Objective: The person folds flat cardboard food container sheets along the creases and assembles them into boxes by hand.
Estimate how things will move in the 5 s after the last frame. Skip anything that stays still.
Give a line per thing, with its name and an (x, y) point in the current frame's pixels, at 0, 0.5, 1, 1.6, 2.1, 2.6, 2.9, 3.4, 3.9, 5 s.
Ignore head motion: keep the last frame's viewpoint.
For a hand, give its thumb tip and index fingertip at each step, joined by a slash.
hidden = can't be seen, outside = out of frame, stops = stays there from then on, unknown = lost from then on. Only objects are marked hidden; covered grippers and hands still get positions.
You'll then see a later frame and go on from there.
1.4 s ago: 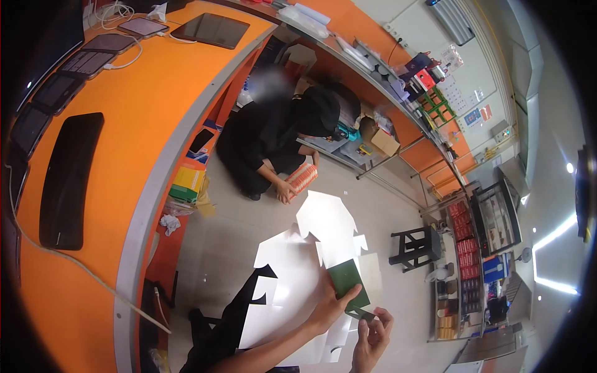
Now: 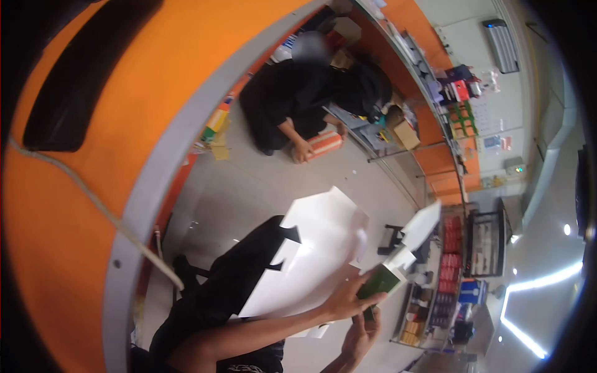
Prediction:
red, green and white cardboard box sheet: (399, 261) (407, 267) (378, 259) (383, 256) (383, 258) (378, 254) (374, 251) (374, 250) (380, 254) (401, 283)
left hand: (384, 296)/(380, 265) (387, 299)/(384, 272) (377, 284)/(372, 268) (377, 295)/(368, 270) (371, 298)/(367, 276) (367, 291)/(362, 276) (366, 288)/(361, 278) (370, 289)/(363, 276) (374, 299)/(370, 277) (366, 309)/(367, 268)
right hand: (356, 310)/(367, 299) (359, 310)/(367, 297) (365, 311)/(366, 305) (355, 308)/(360, 301) (353, 308)/(357, 301) (350, 309)/(354, 298) (357, 307)/(360, 298) (358, 305)/(367, 295) (352, 305)/(358, 304) (385, 291)/(392, 289)

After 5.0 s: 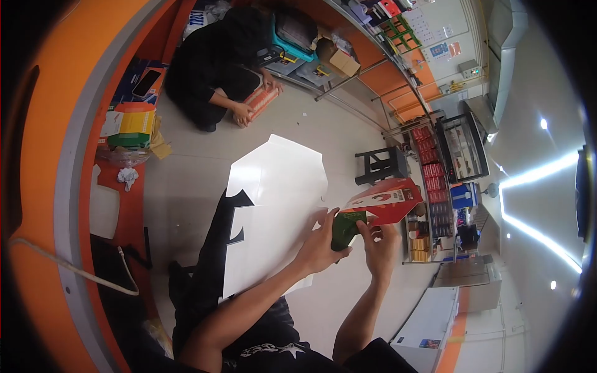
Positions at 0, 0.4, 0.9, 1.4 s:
red, green and white cardboard box sheet: (375, 209) (369, 214) (372, 226) (375, 226)
right hand: (360, 222)/(368, 218) (349, 226)/(355, 224) (353, 235)/(361, 229) (345, 234)/(357, 227)

